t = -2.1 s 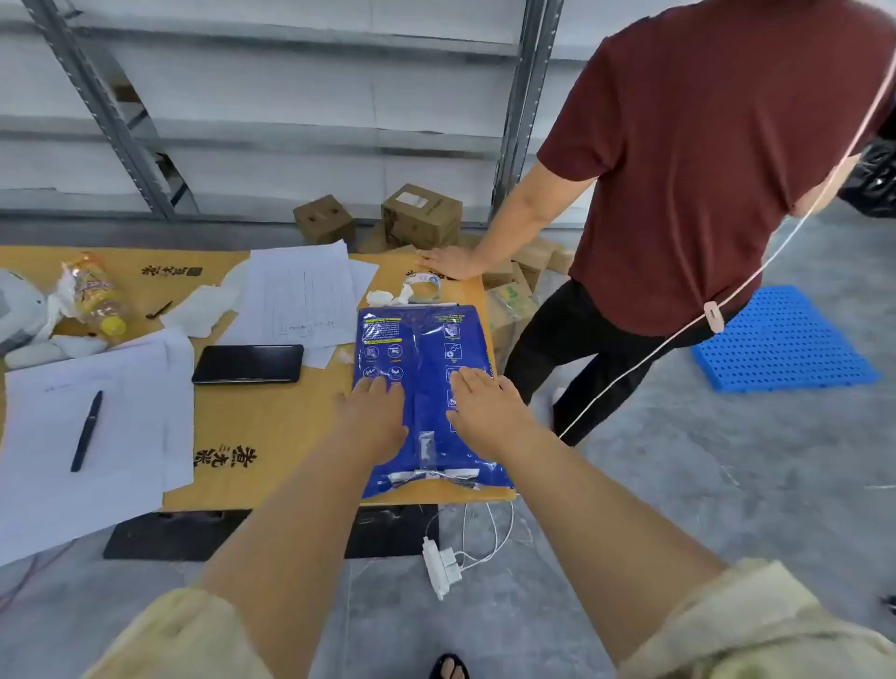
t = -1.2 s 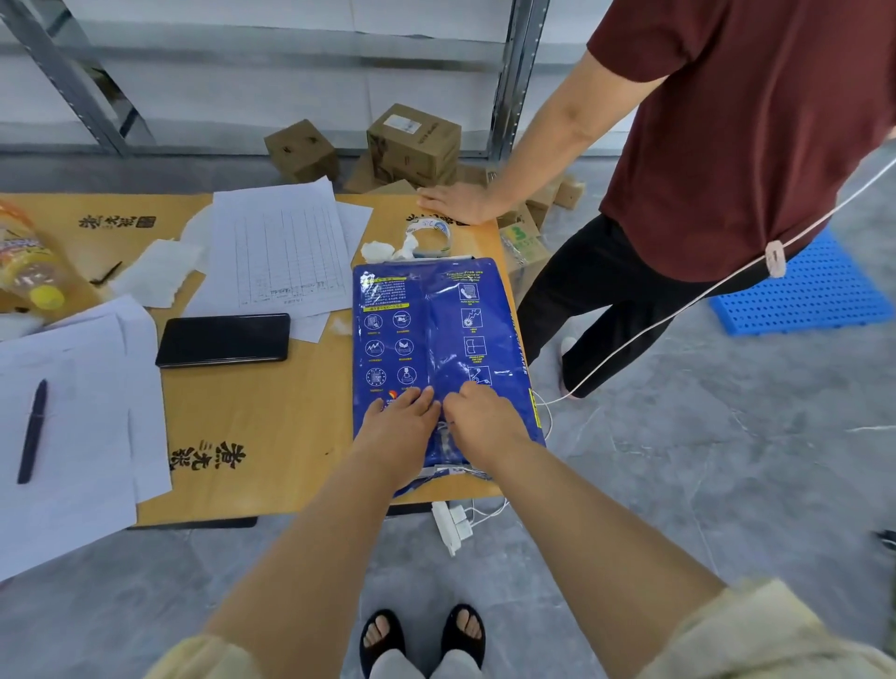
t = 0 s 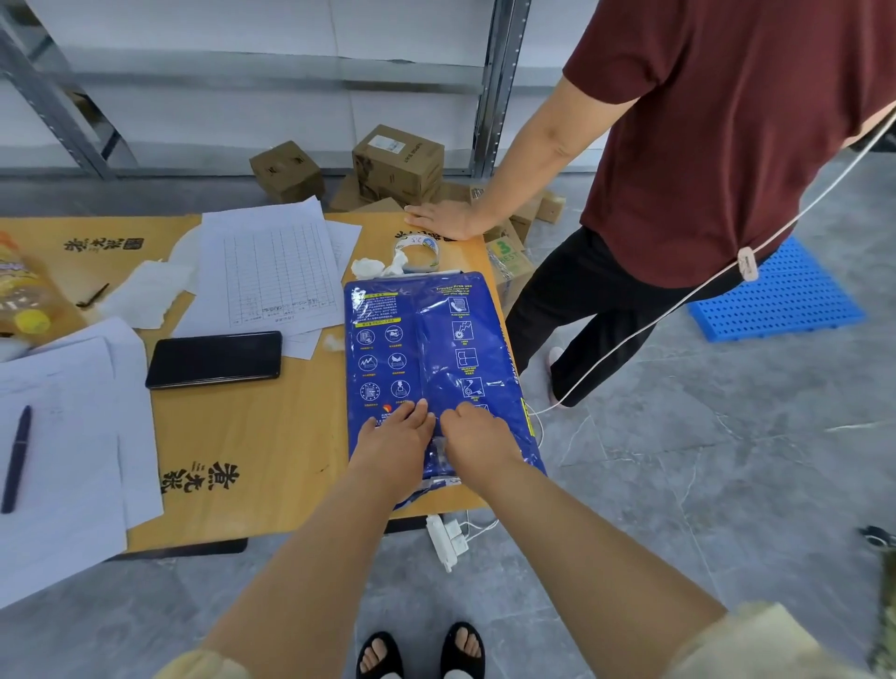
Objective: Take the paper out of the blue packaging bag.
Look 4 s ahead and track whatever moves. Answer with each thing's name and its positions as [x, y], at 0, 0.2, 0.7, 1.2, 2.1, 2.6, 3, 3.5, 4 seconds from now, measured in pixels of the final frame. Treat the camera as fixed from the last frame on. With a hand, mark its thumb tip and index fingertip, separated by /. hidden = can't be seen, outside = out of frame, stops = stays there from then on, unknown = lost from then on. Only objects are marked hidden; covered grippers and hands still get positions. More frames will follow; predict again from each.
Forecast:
left hand: [414, 451]/[432, 400] [414, 452]/[432, 401] [448, 424]/[435, 393] [521, 401]/[526, 393] [347, 457]/[353, 427] [348, 453]/[352, 415] [348, 453]/[353, 414] [347, 457]/[354, 449] [373, 473]/[366, 473]
right hand: [449, 443]/[445, 411] [453, 451]/[443, 427] [484, 630]/[483, 588] [508, 450]/[504, 414] [543, 433]/[537, 440] [541, 436]/[529, 443] [534, 432]/[523, 427] [515, 431]/[509, 416] [537, 447]/[531, 426]

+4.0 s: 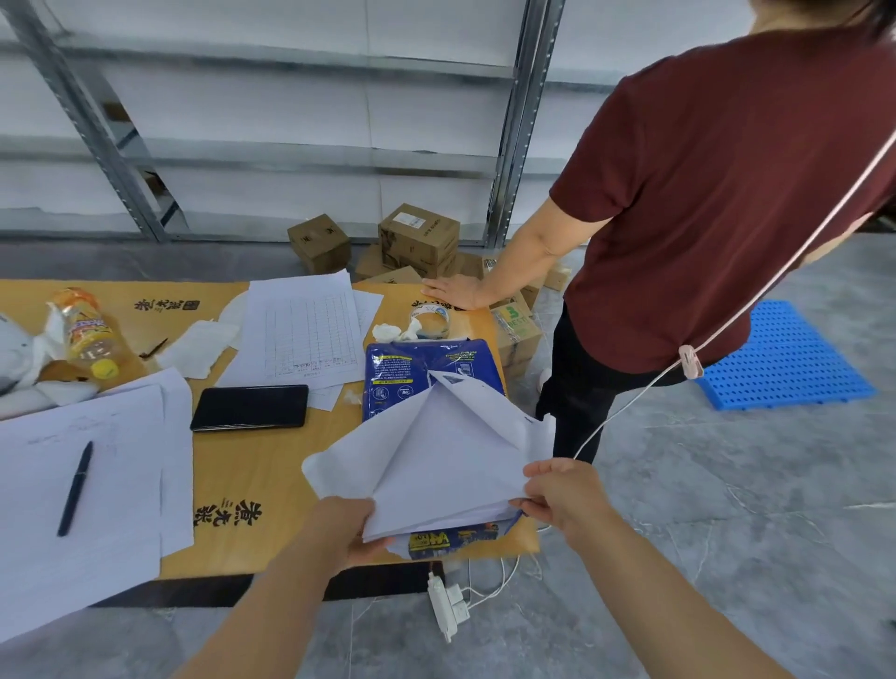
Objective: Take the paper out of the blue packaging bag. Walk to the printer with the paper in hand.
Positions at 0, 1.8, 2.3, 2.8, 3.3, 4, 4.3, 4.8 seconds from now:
stack of white printer paper: [445, 462] [279, 597] outside outside hidden hidden hidden hidden
left hand: [381, 515]/[374, 515] outside outside unknown
right hand: [525, 498]/[521, 478] [477, 651]/[442, 650] [141, 624]/[111, 603] outside unknown

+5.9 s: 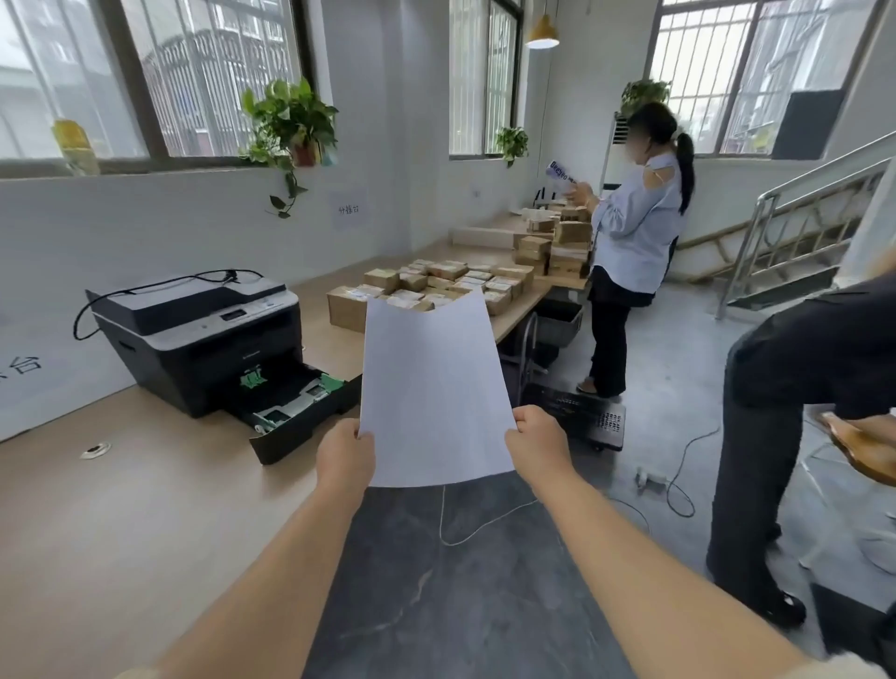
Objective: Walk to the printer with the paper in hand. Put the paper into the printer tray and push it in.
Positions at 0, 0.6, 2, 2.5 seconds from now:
stack of white printer paper: [433, 395] [406, 333] [290, 315] [284, 318]
left hand: [360, 432]/[372, 433] [355, 371]/[361, 379] [262, 348]/[270, 350] [267, 354]/[273, 348]
right hand: [519, 437]/[502, 428] [469, 352]/[458, 348] [341, 320]/[333, 319] [334, 328]/[328, 321]

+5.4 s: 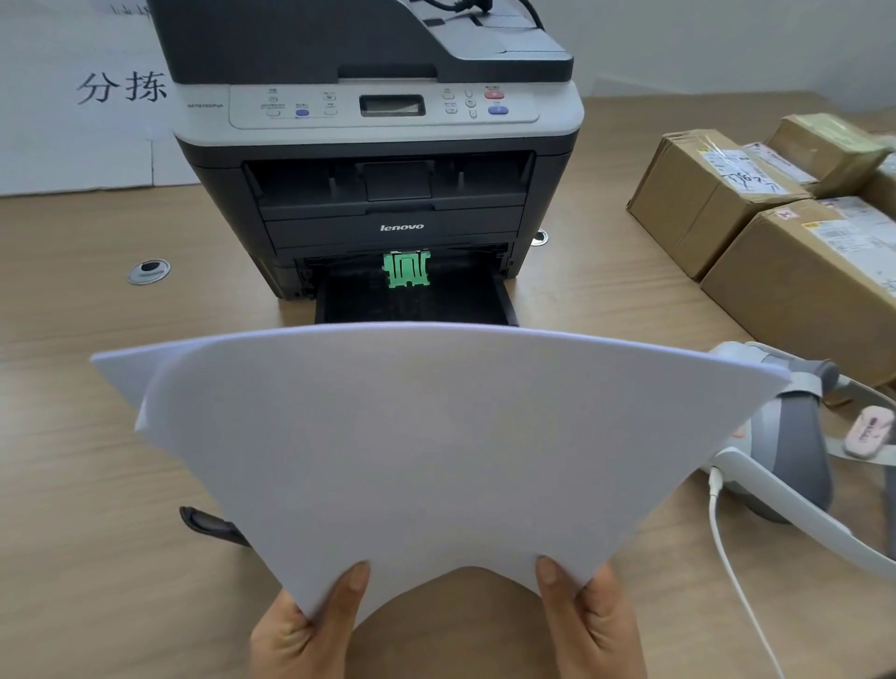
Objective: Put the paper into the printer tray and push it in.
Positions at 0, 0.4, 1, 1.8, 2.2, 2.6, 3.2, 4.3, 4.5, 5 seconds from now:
stack of white printer paper: [441, 448] [436, 430] [420, 397] [428, 383] [429, 381] [432, 370] [427, 364] [426, 353] stops
left hand: [376, 566]/[371, 556] [366, 560]/[355, 553] [347, 514]/[344, 500] [337, 436]/[345, 413] [337, 417]/[348, 405] [341, 403]/[353, 388] [341, 400]/[348, 382] [336, 391]/[345, 371] [348, 403]/[328, 369] [379, 430]/[338, 374]
right hand: [532, 556]/[532, 516] [559, 576]/[547, 530] [557, 490]/[539, 482] [546, 416]/[522, 412] [542, 406]/[526, 407] [542, 398]/[525, 400] [539, 391]/[514, 393] [529, 376]/[510, 381] [529, 383]/[514, 375] [515, 405]/[508, 384]

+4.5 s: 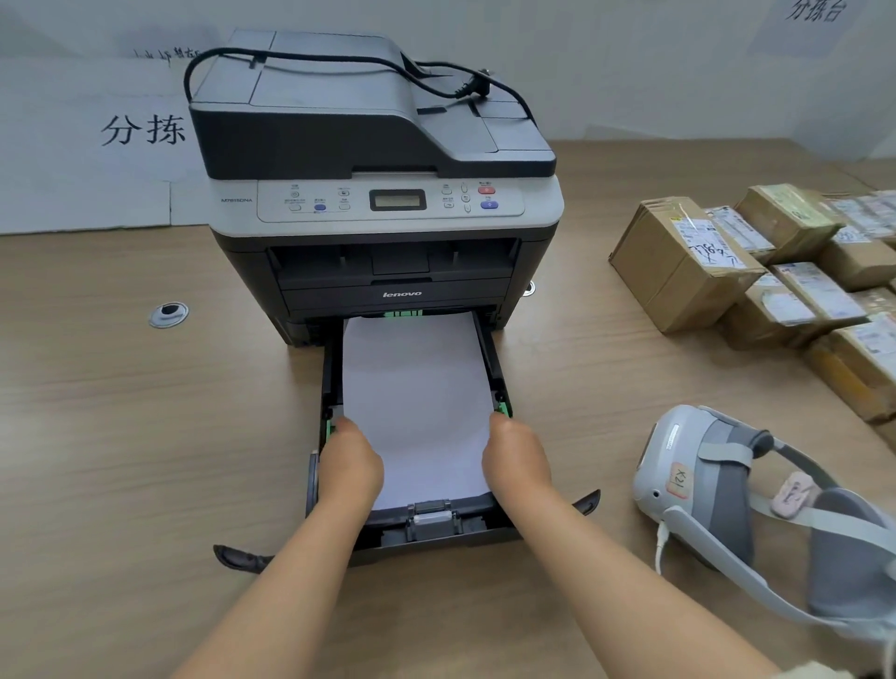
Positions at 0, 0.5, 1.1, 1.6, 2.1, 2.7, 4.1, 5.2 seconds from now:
black printer paper tray: [416, 445] [416, 445] [416, 445] [416, 445] [416, 445] [416, 445] [414, 460] [410, 378]
left hand: [350, 454]/[332, 420] [377, 480]/[342, 428] [320, 484]/[319, 455] [320, 484]/[320, 459] [331, 483]/[334, 459] [327, 475]/[331, 447] [363, 633]/[335, 618] [341, 453]/[342, 470]
right hand: [509, 440]/[496, 431] [496, 461]/[490, 440] [516, 456]/[514, 435] [523, 457]/[511, 447] [521, 461]/[511, 443] [517, 458]/[505, 441] [524, 585]/[516, 579] [483, 476]/[492, 459]

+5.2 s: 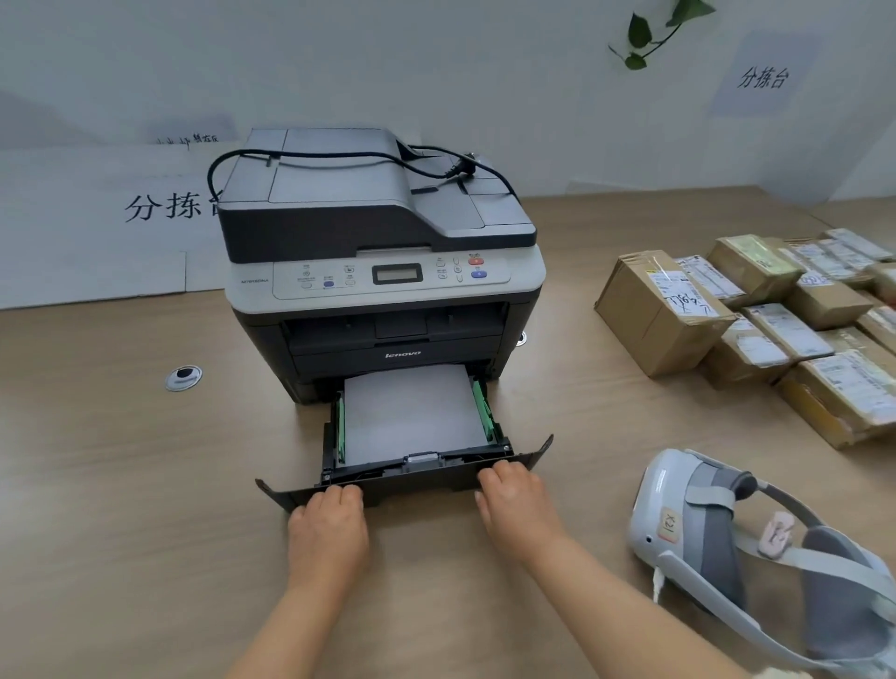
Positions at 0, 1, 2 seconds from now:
black printer paper tray: [412, 434] [399, 391] [403, 380]
left hand: [348, 510]/[349, 527] [342, 413]/[346, 406] [350, 398]/[346, 388]
right hand: [484, 527]/[492, 510] [462, 402]/[462, 388] [467, 391]/[459, 372]

